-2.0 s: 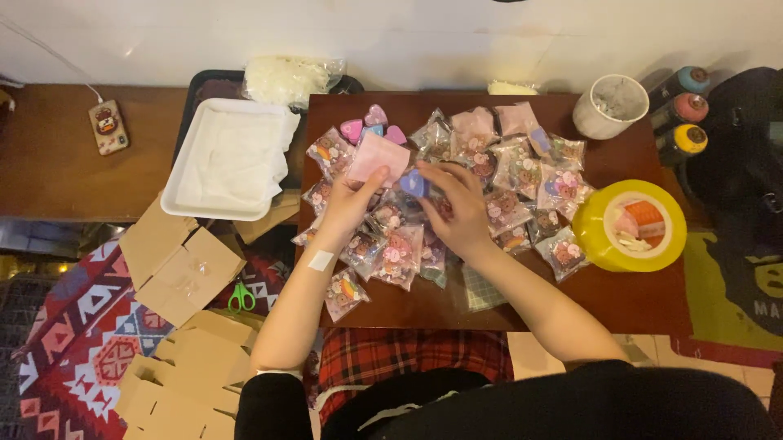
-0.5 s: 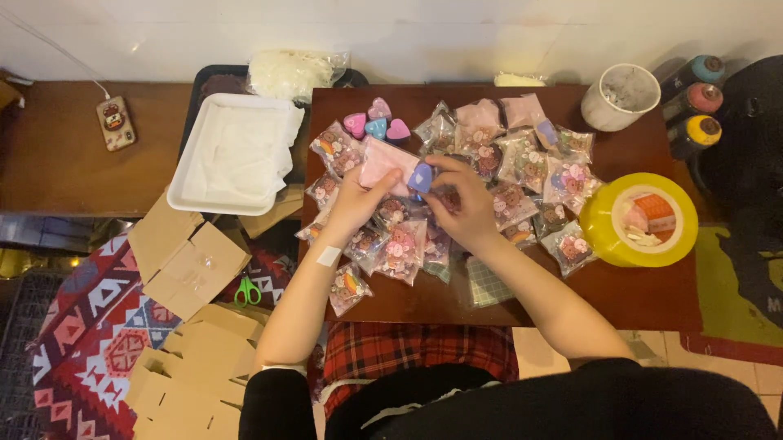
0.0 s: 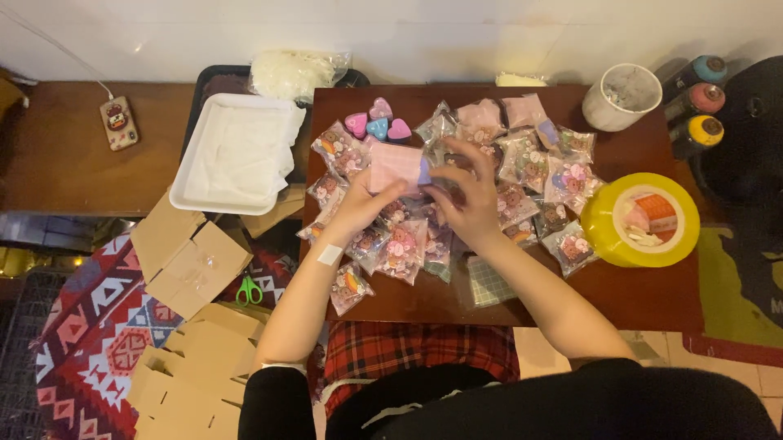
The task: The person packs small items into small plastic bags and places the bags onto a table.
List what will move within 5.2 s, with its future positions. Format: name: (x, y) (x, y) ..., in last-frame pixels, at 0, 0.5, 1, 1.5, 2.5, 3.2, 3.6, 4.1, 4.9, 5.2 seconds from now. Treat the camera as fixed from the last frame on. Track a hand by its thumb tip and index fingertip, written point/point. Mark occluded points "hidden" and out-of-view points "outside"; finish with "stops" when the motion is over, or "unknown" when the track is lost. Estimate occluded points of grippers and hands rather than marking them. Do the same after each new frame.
pink-backed small plastic bag: (395, 167) (394, 182) (392, 178) (410, 183) (426, 193) (422, 194) (422, 188) (486, 171) (483, 155) (484, 148)
left hand: (403, 186)/(411, 178) (410, 194)/(415, 171) (405, 192)/(393, 168) (408, 189)/(407, 165) (401, 182)/(408, 171) (404, 182)/(409, 177) (407, 186)/(410, 166) (380, 163)/(381, 156) (384, 175)/(384, 163) (400, 181)/(411, 168)
right hand: (428, 190)/(435, 172) (431, 190)/(430, 175) (422, 196)/(431, 176) (430, 190)/(435, 170) (451, 179)/(451, 168) (448, 181)/(447, 178) (445, 181)/(454, 161) (476, 181)/(476, 175) (490, 180)/(501, 175) (519, 268)/(532, 255)

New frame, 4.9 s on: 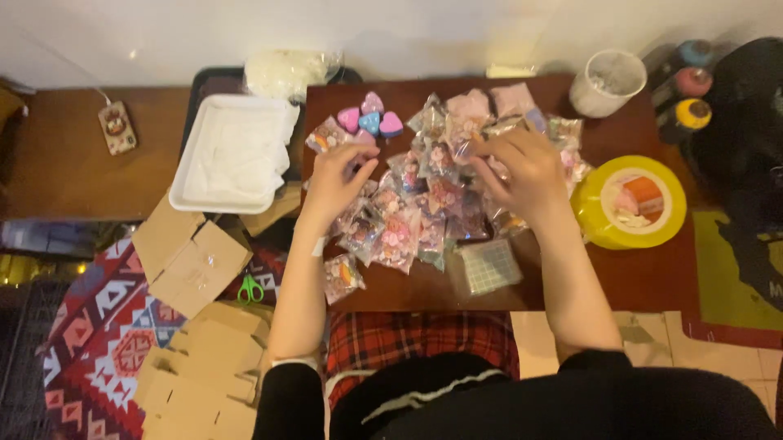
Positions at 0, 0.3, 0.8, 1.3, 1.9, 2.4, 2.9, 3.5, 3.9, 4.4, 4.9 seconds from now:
green plaid small plastic bag: (487, 265) (487, 265) (489, 272) (486, 265) (414, 200) (348, 129) (339, 131) (362, 145) (367, 149) (382, 157) (389, 170)
pink and blue heart-shaped item: (390, 123) (390, 123) (390, 123) (390, 123) (390, 123) (390, 123) (396, 140) (404, 164) (405, 179) (406, 175) hidden
left hand: (371, 162)/(371, 150) (385, 164)/(395, 152) (490, 260)/(505, 221) (473, 257)/(482, 249) (389, 204)/(389, 196) (342, 133)/(331, 117) (335, 133)/(328, 127) (358, 144)/(352, 142) (363, 146)/(358, 145) (384, 164)/(383, 153) (396, 189)/(395, 160)
right hand: (472, 161)/(483, 156) (505, 250)/(517, 236) (511, 253)/(514, 243) (513, 250)/(501, 241) (492, 262)/(491, 250) (457, 213)/(451, 198) (388, 118)/(385, 97) (402, 187)/(411, 161) (402, 198)/(412, 177) (407, 191)/(417, 172) (411, 188)/(417, 181)

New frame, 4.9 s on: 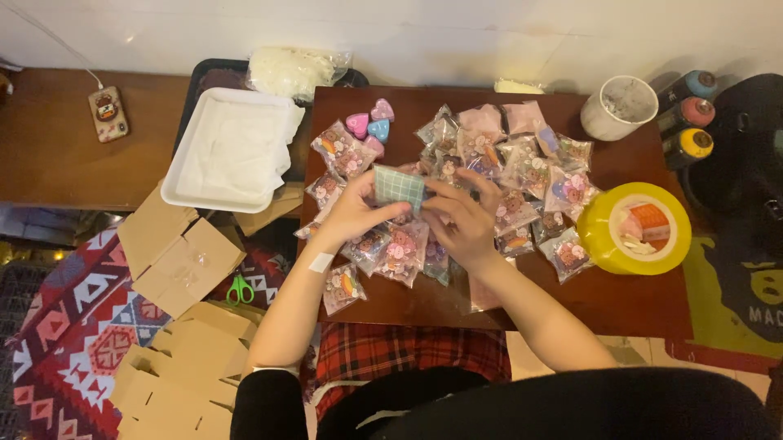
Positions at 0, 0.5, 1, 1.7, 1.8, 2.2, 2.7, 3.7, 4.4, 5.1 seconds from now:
green plaid small plastic bag: (399, 189) (389, 187) (412, 203) (417, 204) (418, 204) (419, 203) (428, 207) (438, 201) hidden hidden
pink-backed small plastic bag: (485, 292) (485, 292) (485, 292) (485, 292) (485, 292) (485, 292) (485, 292) (485, 292) (485, 292) (510, 280)
left hand: (405, 209)/(405, 179) (402, 199)/(396, 177) (405, 196)/(402, 182) (407, 198)/(404, 181) (408, 201)/(402, 173) (402, 188)/(397, 189) (401, 202)/(411, 199) (407, 203)/(400, 184) (412, 189)/(408, 171) (416, 194)/(414, 180)
right hand: (421, 210)/(429, 204) (421, 213)/(451, 179) (437, 201)/(440, 188) (439, 201)/(445, 184) (438, 200)/(441, 191) (446, 196)/(449, 189) (456, 198)/(452, 197) (460, 205)/(467, 188) (575, 252)/(576, 250) (525, 269)/(532, 260)

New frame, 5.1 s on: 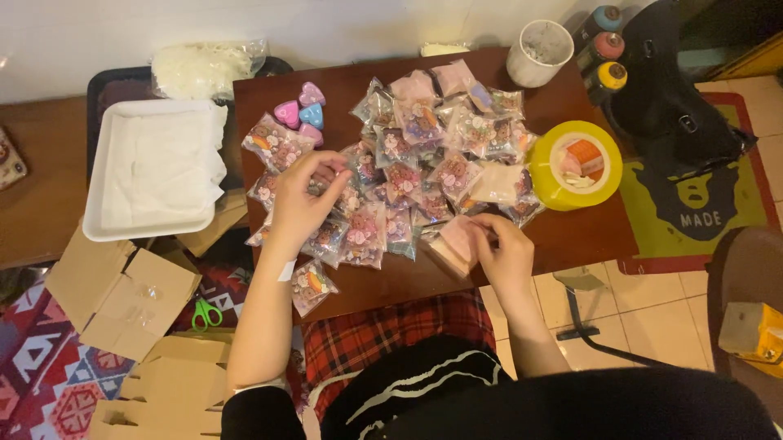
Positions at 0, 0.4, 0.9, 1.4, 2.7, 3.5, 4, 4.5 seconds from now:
pink-backed small plastic bag: (456, 241) (439, 242) (427, 247) (325, 212) (250, 129) (312, 145) (321, 149) (312, 157)
pink heart-shaped item: (310, 134) (310, 134) (310, 134) (310, 134) (314, 122) (347, 172) (346, 175) (359, 177)
left hand: (347, 176)/(342, 162) (426, 234)/(431, 203) (412, 247)/(419, 234) (329, 217)/(319, 212) (265, 133)/(266, 135) (321, 154)/(319, 154) (330, 159)/(333, 158) (328, 167)/(325, 156)
right hand: (471, 228)/(476, 218) (453, 231)/(457, 226) (436, 242)/(436, 230) (435, 240)/(430, 231) (321, 139)/(310, 111) (357, 193)/(347, 174) (358, 191)/(355, 167) (375, 188)/(367, 170)

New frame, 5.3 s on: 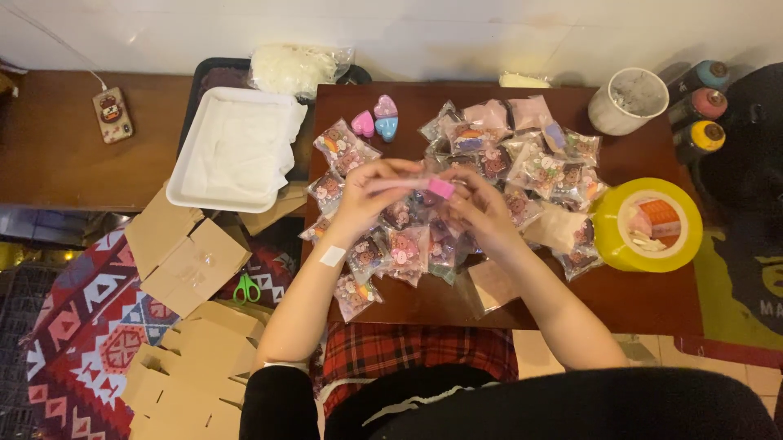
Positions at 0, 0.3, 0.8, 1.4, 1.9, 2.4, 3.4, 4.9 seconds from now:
pink-backed small plastic bag: (396, 185) (400, 183) (402, 170) (407, 189) (398, 186) (409, 196) (416, 191) (430, 194)
left hand: (406, 187)/(404, 179) (405, 193)/(412, 185) (409, 185)/(407, 168) (410, 192)/(400, 195) (415, 203)/(421, 183) (430, 212)/(438, 188) (417, 186)/(415, 174) (415, 185)/(409, 183)
right hand: (451, 197)/(441, 179) (459, 192)/(452, 169) (456, 190)/(443, 177) (461, 186)/(446, 173) (449, 201)/(440, 187) (444, 202)/(444, 193) (446, 199)/(469, 168) (452, 192)/(456, 174)

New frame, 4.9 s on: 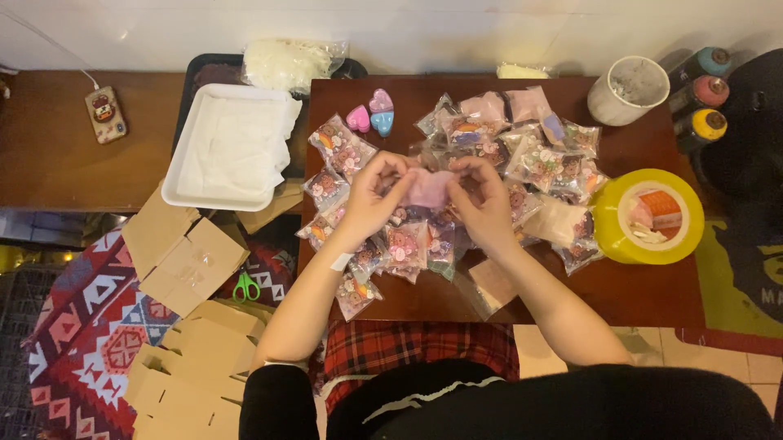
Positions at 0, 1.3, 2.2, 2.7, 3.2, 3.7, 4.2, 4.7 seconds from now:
pink-backed small plastic bag: (428, 188) (429, 193) (564, 155) (498, 161) stops
peach-backed small plastic bag: (494, 282) (494, 282) (494, 282) (494, 282) (514, 270) (498, 275) (490, 269) (470, 265)
left hand: (413, 180)/(406, 177) (413, 186)/(409, 142) (416, 178)/(415, 157) (420, 182)/(419, 161) (461, 203)/(465, 185) (493, 260)/(495, 254) (475, 275)/(476, 266) (446, 269)/(446, 264)
right hand: (450, 187)/(454, 167) (449, 189)/(453, 161) (569, 168)/(573, 167) (528, 235)/(534, 228) (541, 261)/(546, 252) (530, 271)/(523, 255) (491, 275)/(495, 257) (493, 277)/(494, 258)

